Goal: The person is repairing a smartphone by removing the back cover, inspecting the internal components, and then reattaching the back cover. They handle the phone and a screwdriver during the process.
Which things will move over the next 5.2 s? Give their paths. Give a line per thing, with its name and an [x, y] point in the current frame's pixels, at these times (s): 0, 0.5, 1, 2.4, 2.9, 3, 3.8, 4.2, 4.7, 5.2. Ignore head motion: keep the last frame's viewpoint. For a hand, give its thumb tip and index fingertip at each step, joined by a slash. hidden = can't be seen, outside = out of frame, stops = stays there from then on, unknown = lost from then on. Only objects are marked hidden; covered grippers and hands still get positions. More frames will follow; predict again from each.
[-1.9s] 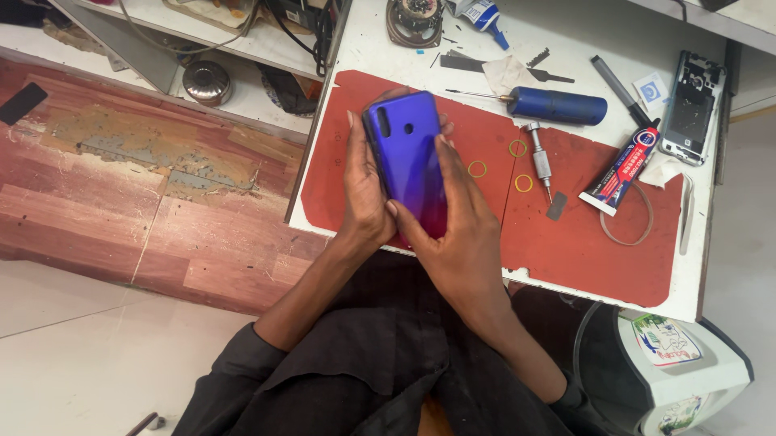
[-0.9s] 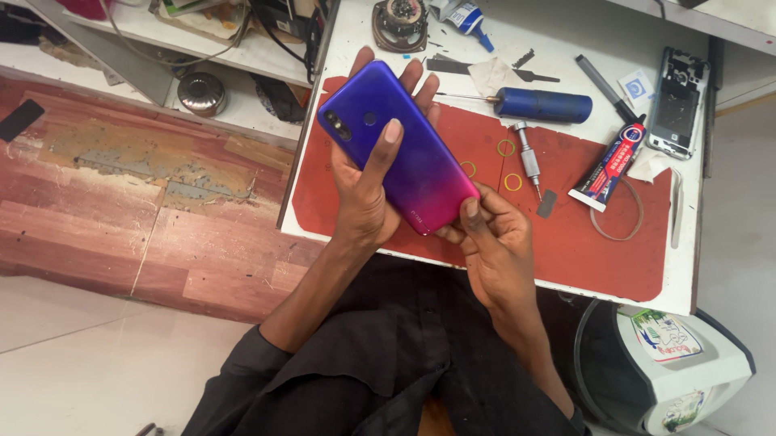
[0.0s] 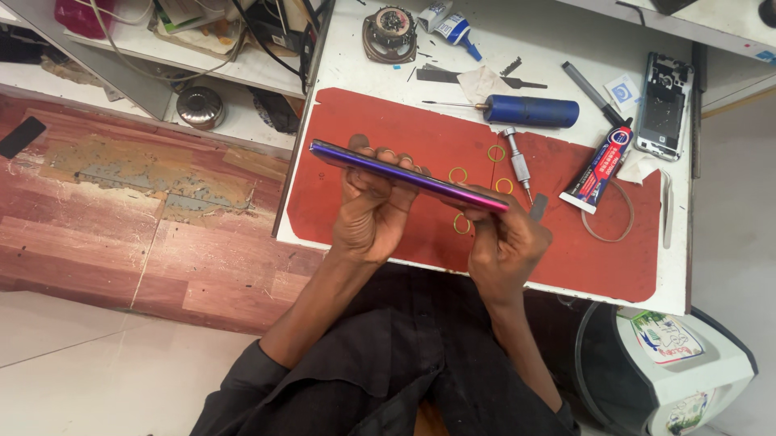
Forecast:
black smartphone body: [409, 173] [407, 198] [435, 213] [462, 196] [489, 176] [503, 177] [478, 195] [478, 199] [461, 197] [459, 194]
blue-pink phone back cover with white inside: [409, 177] [407, 212] [435, 224] [462, 199] [491, 176] [505, 176] [480, 197] [479, 201] [461, 201] [459, 198]
left hand: [379, 182]/[368, 155] [402, 199]/[402, 192] [430, 210]/[448, 200] [441, 191]/[452, 184] [457, 181]/[463, 154] [463, 184]/[471, 164] [453, 197]/[455, 185] [457, 198]/[459, 191] [443, 205]/[449, 187] [445, 199]/[448, 187]
right hand: [478, 202]/[467, 185] [489, 197]/[479, 185] [475, 245]/[471, 201] [474, 201]/[481, 189] [541, 181]/[535, 166] [563, 182]/[554, 168] [499, 196]/[499, 184] [493, 200]/[493, 188] [480, 194]/[477, 189] [475, 195]/[474, 180]

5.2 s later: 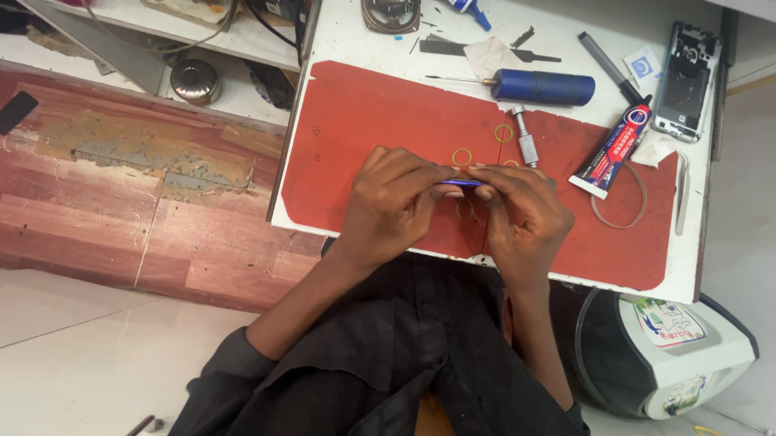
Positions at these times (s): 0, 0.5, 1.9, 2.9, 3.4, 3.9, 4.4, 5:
black smartphone body: [462, 179] [456, 179] [439, 184] [460, 152] [467, 151] [463, 150] [456, 157] [431, 149]
blue-pink phone back cover with white inside: [462, 183] [454, 183] [424, 211] [493, 161] [501, 156] [495, 148] [472, 146] [485, 165]
left hand: [446, 184]/[450, 171] [442, 196]/[439, 172] [462, 202]/[441, 187] [461, 221]/[453, 104] [467, 221]/[455, 105] [478, 221]/[449, 94] [470, 215]/[447, 105] [466, 218]/[429, 118]
right hand: [479, 180]/[478, 164] [489, 181]/[493, 178] [469, 180]/[471, 160] [474, 198]/[475, 144] [477, 201]/[471, 151] [479, 195]/[480, 136] [470, 178]/[480, 128] [500, 183]/[499, 143]

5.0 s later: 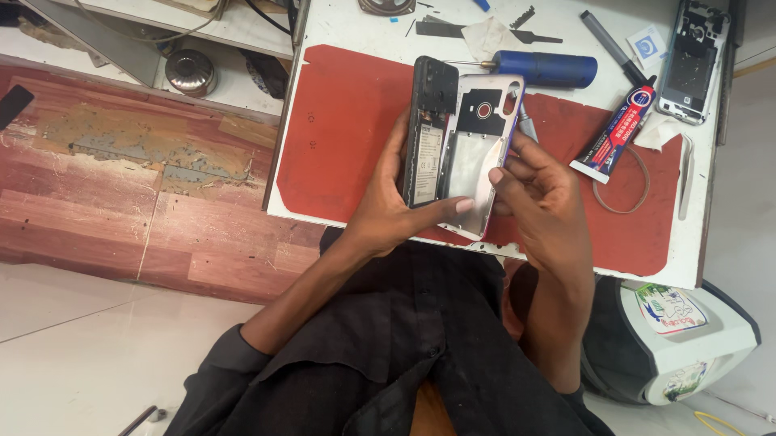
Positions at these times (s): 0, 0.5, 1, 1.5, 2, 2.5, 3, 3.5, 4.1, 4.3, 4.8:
black smartphone body: [428, 136] [422, 158] [418, 153] [427, 159] [423, 161] [422, 167] [423, 171] [428, 178] [432, 177] [430, 176] [420, 172]
blue-pink phone back cover with white inside: [483, 151] [485, 164] [504, 159] [507, 179] [505, 183] [498, 171] stops
silver metal shield plate with label: [464, 179] [441, 189] [436, 188] [435, 192] [429, 195] [443, 230] [454, 222] [429, 198] [431, 197] [430, 195] [422, 189]
black plastic motherboard cover: [436, 87] [425, 103] [420, 102] [430, 107] [426, 112] [427, 116] [424, 122] [429, 124] [430, 124] [427, 123] [414, 119]
left hand: [464, 207]/[426, 104] [421, 142]/[410, 103] [438, 167]/[398, 99] [431, 168]/[403, 101] [424, 161]/[401, 99] [438, 177]/[408, 97] [381, 134]/[410, 93] [418, 160]/[403, 101] [434, 172]/[403, 101] [433, 171]/[402, 102] [433, 165]/[423, 110]
right hand: [498, 170]/[497, 129] [497, 177]/[513, 137] [517, 177]/[533, 135] [524, 156]/[532, 129] [534, 153]/[533, 138] [481, 206]/[493, 158] [483, 207]/[488, 180] [457, 186]/[467, 162] [450, 187]/[462, 157] [448, 191]/[460, 159] [411, 215]/[450, 151]

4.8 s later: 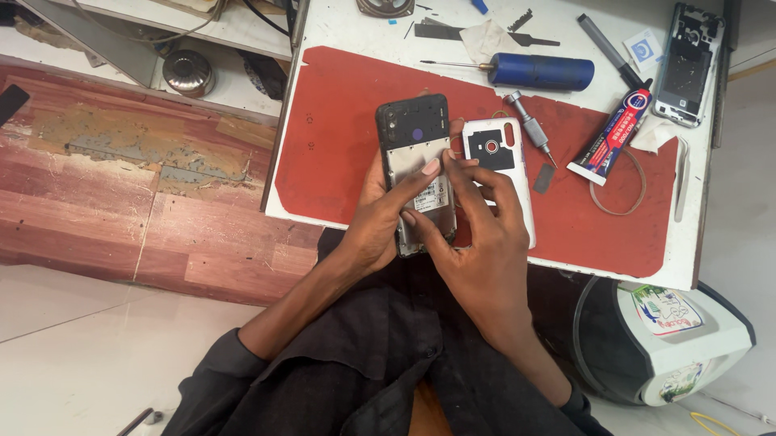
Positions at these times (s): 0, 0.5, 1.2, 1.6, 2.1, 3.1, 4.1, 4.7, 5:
black smartphone body: [418, 173] [388, 165] [393, 170] [395, 170] [385, 172] [401, 167] [369, 144] [401, 143] [399, 138]
blue-pink phone back cover with white inside: [500, 176] [500, 176] [533, 146] [527, 158] [411, 158] [395, 166] [368, 139] [398, 142] [392, 135]
silver metal shield plate with label: [421, 190] [395, 180] [400, 184] [402, 183] [388, 183] hidden hidden hidden hidden
black plastic motherboard cover: [412, 121] [372, 112] [379, 115] [381, 115] [368, 121] hidden hidden hidden hidden
left hand: [431, 166]/[421, 112] [403, 158]/[399, 108] [402, 152]/[385, 88] [404, 155]/[386, 88] [341, 130]/[401, 92] [400, 158]/[400, 89] [321, 121]/[318, 74] [380, 138]/[399, 100] [378, 129]/[394, 80]
right hand: [410, 217]/[448, 153] [488, 207]/[542, 172] [565, 173]/[556, 141] [583, 181]/[538, 131] [406, 197]/[444, 128] [393, 227]/[415, 157] [428, 201]/[431, 181] [419, 181]/[431, 147] [420, 177]/[427, 140]

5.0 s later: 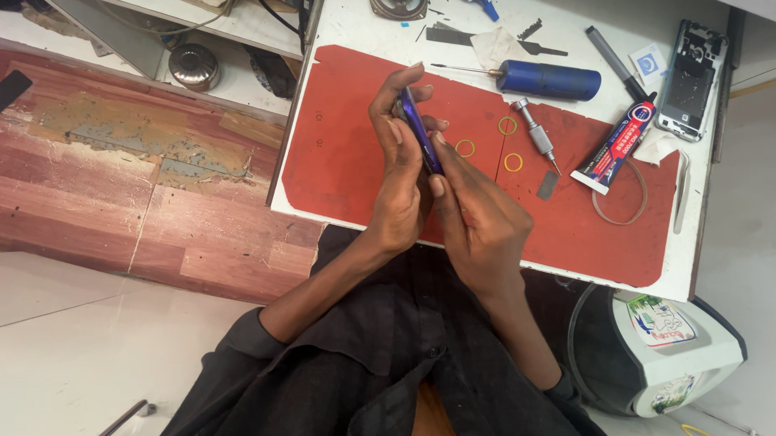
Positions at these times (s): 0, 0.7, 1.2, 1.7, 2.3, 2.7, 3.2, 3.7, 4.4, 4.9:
black smartphone body: [415, 138] [404, 151] [410, 160] [420, 177] [423, 185] [428, 191] [424, 192] [429, 193] [429, 197] [402, 182]
blue-pink phone back cover with white inside: [420, 133] [447, 120] [472, 124] [496, 149] [496, 172] [499, 200] [493, 197] [499, 196] [499, 194] [490, 188]
silver metal shield plate with label: hidden [424, 178] [429, 190] [434, 211] [433, 217] [436, 227] [435, 224] [438, 228] [435, 232] [414, 212]
black plastic motherboard cover: hidden [393, 111] [408, 126] [424, 143] [428, 148] [435, 157] [428, 154] [436, 157] [436, 163] [405, 145]
left hand: [396, 129]/[411, 82] [434, 150]/[374, 73] [432, 155]/[382, 78] [443, 174]/[408, 90] [444, 181]/[416, 97] [451, 188]/[426, 104] [446, 184]/[422, 100] [451, 191]/[429, 103] [452, 194]/[429, 107] [425, 177]/[396, 91]
right hand: [434, 178]/[442, 141] [477, 122]/[483, 90] [509, 96]/[516, 78] [522, 122]/[526, 111] [518, 150]/[518, 122] [521, 149]/[517, 132] [525, 166]/[520, 135] [515, 166]/[516, 133] [510, 158]/[509, 138] [521, 152]/[525, 133]

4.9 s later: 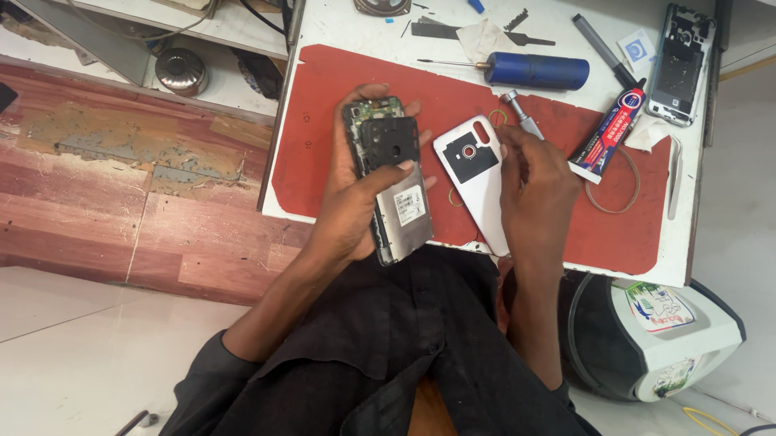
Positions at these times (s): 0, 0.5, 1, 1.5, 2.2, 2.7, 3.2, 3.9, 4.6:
black smartphone body: [388, 179] [423, 207] [423, 211] [425, 214] [413, 191] [408, 186] [407, 187] [396, 185] [390, 178]
blue-pink phone back cover with white inside: [478, 182] [492, 194] [492, 194] [492, 194] [492, 194] [492, 194] [492, 194] [486, 184] [506, 155]
silver metal shield plate with label: [401, 210] [430, 242] [430, 242] [430, 246] [422, 220] [411, 206] [409, 202] [402, 202] [399, 193]
black plastic motherboard cover: [389, 142] [432, 166] [432, 158] [436, 162] [406, 133] [398, 129] [400, 128] [390, 127] [373, 120]
left hand: [411, 174]/[377, 88] [444, 197]/[427, 108] [449, 197]/[443, 112] [451, 203]/[444, 112] [400, 137]/[420, 96] [368, 127]/[395, 87] [384, 138]/[403, 98] [415, 180]/[394, 95] [369, 131]/[375, 86]
right hand: [508, 144]/[511, 125] [447, 196]/[450, 135] [448, 184]/[458, 128] [455, 187]/[464, 136] [456, 223]/[480, 149] [426, 263]/[435, 204] [426, 260]/[428, 207] [488, 211]/[531, 168] [568, 177]/[516, 148]

